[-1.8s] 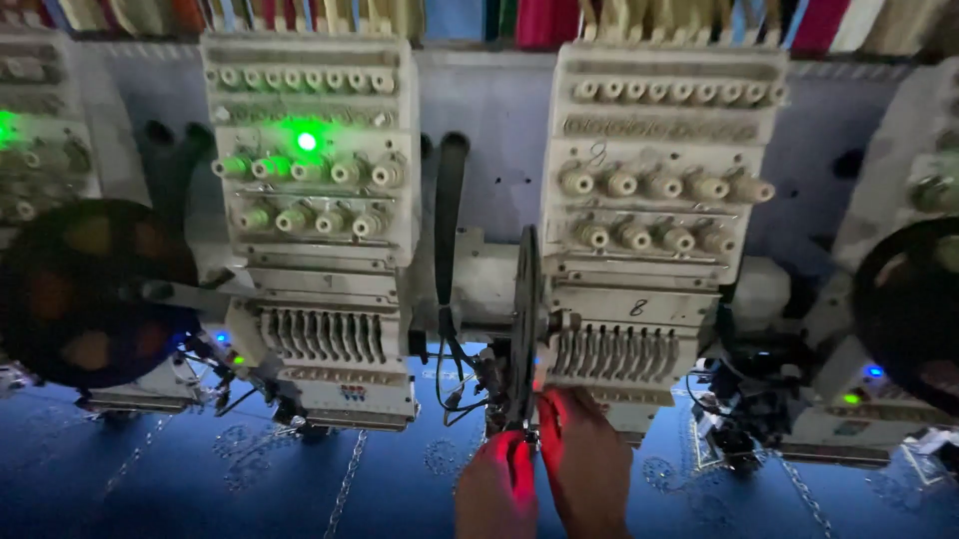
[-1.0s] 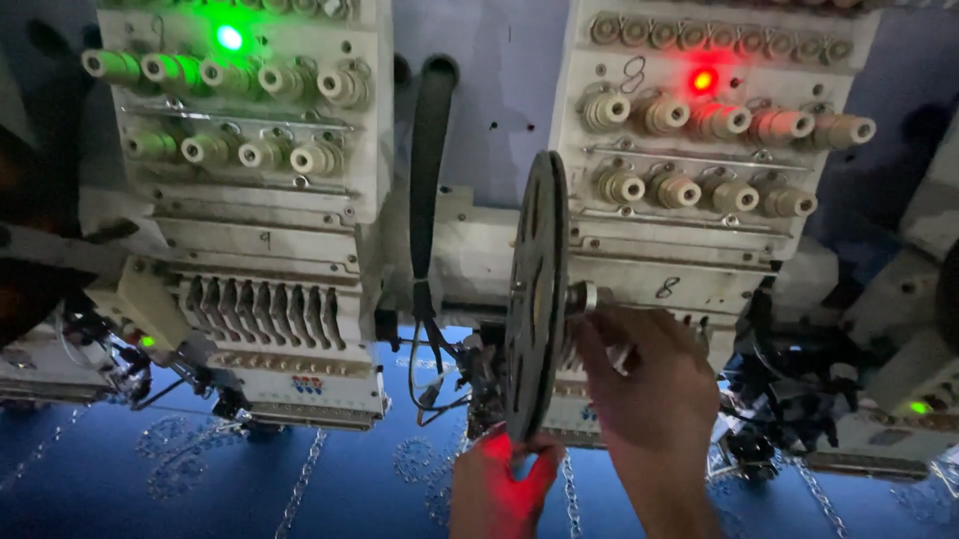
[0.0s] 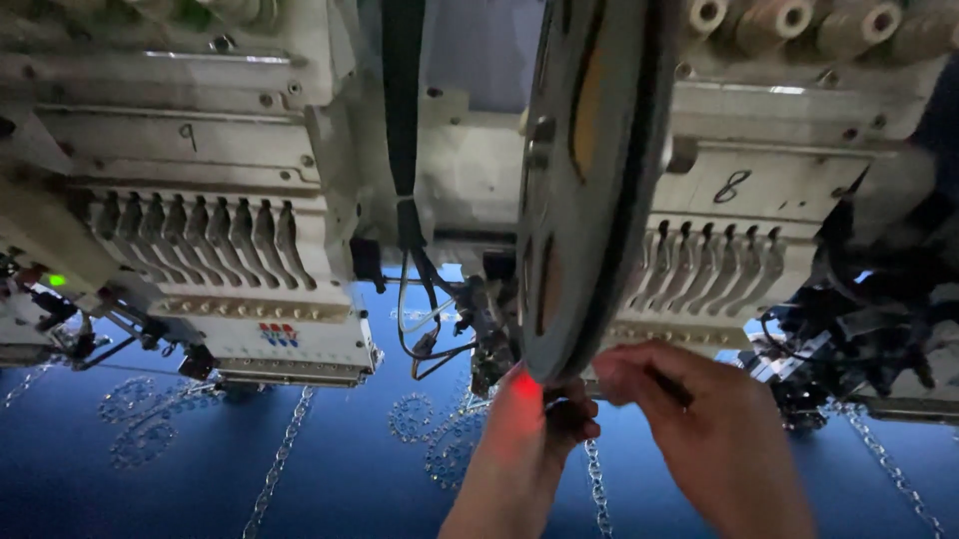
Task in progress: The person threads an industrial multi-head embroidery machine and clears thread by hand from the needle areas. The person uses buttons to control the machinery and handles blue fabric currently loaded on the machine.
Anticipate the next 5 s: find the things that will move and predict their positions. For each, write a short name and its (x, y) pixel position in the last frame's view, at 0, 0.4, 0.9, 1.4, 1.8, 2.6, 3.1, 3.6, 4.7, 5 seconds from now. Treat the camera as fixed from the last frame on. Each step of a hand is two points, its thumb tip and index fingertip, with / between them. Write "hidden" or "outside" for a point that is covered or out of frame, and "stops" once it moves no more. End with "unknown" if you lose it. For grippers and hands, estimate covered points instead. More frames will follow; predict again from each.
thin white embroidery thread: hidden hidden hidden hidden hidden hidden hidden (526, 458) (548, 400) (540, 391)
left hand: (558, 366)/(575, 365) (573, 366)/(573, 367) (549, 359)/(564, 346) (550, 348)/(557, 346) (553, 349)/(557, 344) (555, 351)/(558, 352) (553, 348)/(555, 349) (511, 470)/(511, 488) (533, 403)/(546, 417) (527, 396)/(534, 419)
right hand: (614, 370)/(601, 368) (601, 364)/(591, 349) (616, 377)/(615, 351) (590, 365)/(603, 342) (593, 364)/(605, 353) (600, 366)/(610, 350) (577, 355)/(595, 341) (545, 445)/(531, 436) (564, 404)/(558, 402) (555, 400)/(553, 385)

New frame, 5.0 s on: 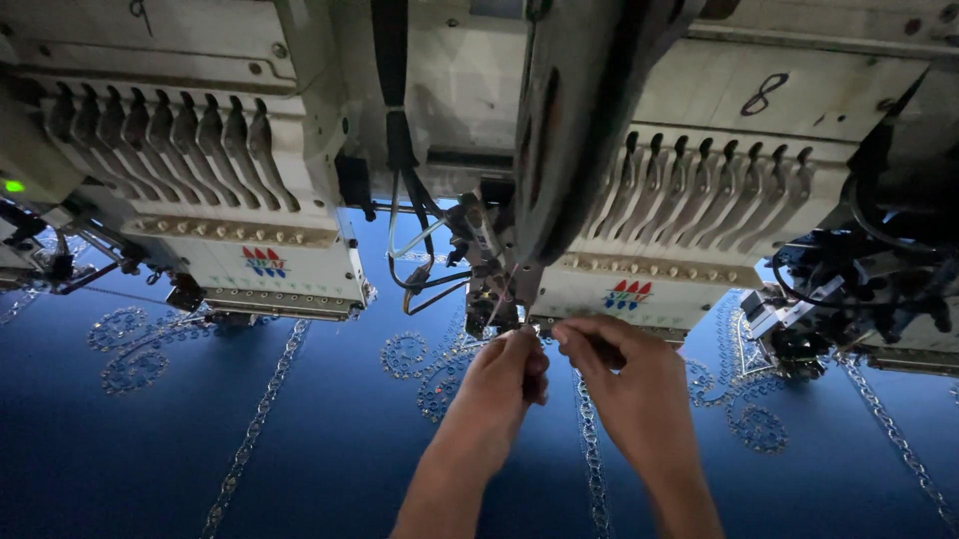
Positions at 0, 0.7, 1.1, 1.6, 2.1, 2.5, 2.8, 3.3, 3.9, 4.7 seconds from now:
thin white embroidery thread: (545, 331) (555, 326) (548, 326) (576, 354) (579, 418) (538, 410) (537, 389) (537, 386) (539, 375) (546, 353)
left hand: (532, 336)/(538, 358) (536, 333)/(543, 339) (534, 331)/(541, 356) (560, 420)/(568, 422) (552, 350)/(557, 346) (538, 417)/(532, 429) (533, 382)/(530, 387) (542, 351)/(527, 416) (523, 370)/(528, 365) (518, 345)/(525, 342)
right hand: (560, 339)/(559, 324) (577, 321)/(577, 310) (558, 331)/(560, 316) (570, 354)/(576, 353) (592, 496)/(595, 503) (523, 443)/(522, 444) (552, 394)/(538, 397) (552, 386)/(538, 389) (561, 381)/(549, 373) (550, 358)/(547, 363)

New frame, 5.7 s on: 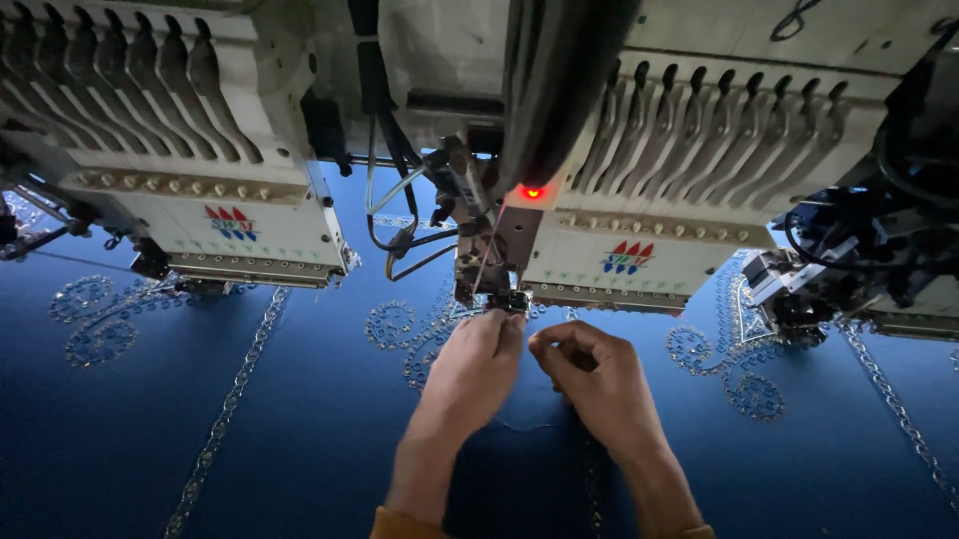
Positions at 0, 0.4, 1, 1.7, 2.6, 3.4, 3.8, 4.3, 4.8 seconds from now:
thin white embroidery thread: (529, 338) (529, 341) (541, 325) (541, 318) (541, 321) (539, 321) (538, 320) (538, 319) (535, 309)
left hand: (521, 318)/(512, 357) (513, 332)/(511, 346) (498, 301)/(512, 321) (519, 325)/(529, 293) (518, 327)/(527, 293) (517, 323)/(527, 290) (517, 321)/(528, 290) (517, 329)/(530, 298) (525, 319)/(534, 298)
right hand: (535, 346)/(530, 349) (532, 347)/(528, 353) (546, 330)/(540, 335) (544, 324)/(539, 335) (541, 325)/(539, 330) (543, 325)/(541, 327) (547, 319)/(544, 322) (545, 320)/(545, 318) (548, 313)/(541, 314)

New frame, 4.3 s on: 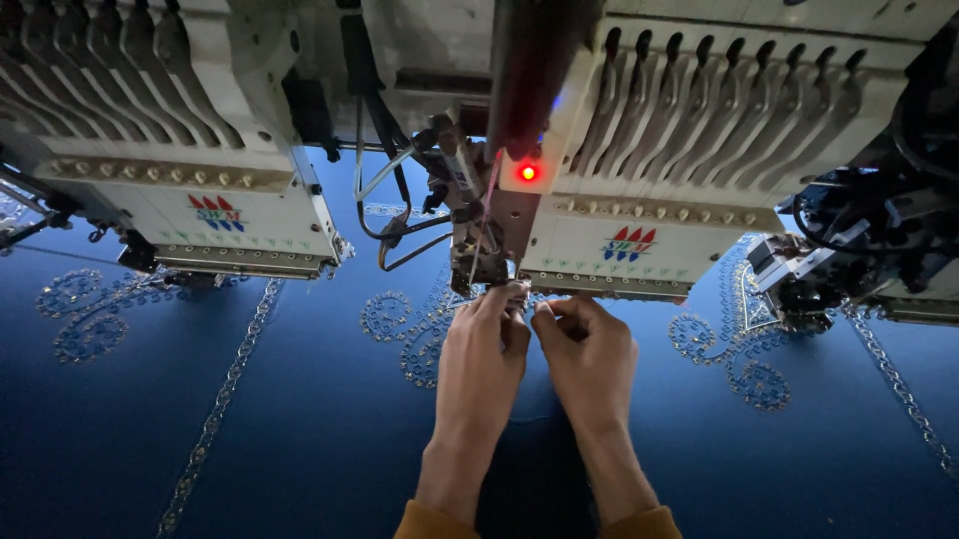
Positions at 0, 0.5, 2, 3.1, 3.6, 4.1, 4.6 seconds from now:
thin white embroidery thread: (535, 307) (531, 297) (475, 309) (468, 333) hidden hidden hidden
left hand: (513, 317)/(526, 286) (521, 307)/(530, 286) (371, 323)/(408, 340) (418, 379)/(427, 403) (530, 456)/(501, 493) (473, 395)/(488, 432) (460, 370)/(487, 412)
right hand: (542, 308)/(542, 305) (545, 300)/(538, 302) (543, 342)/(536, 295) (540, 328)/(525, 306) (535, 330)/(549, 351) (637, 300)/(628, 315) (620, 275)/(613, 283)

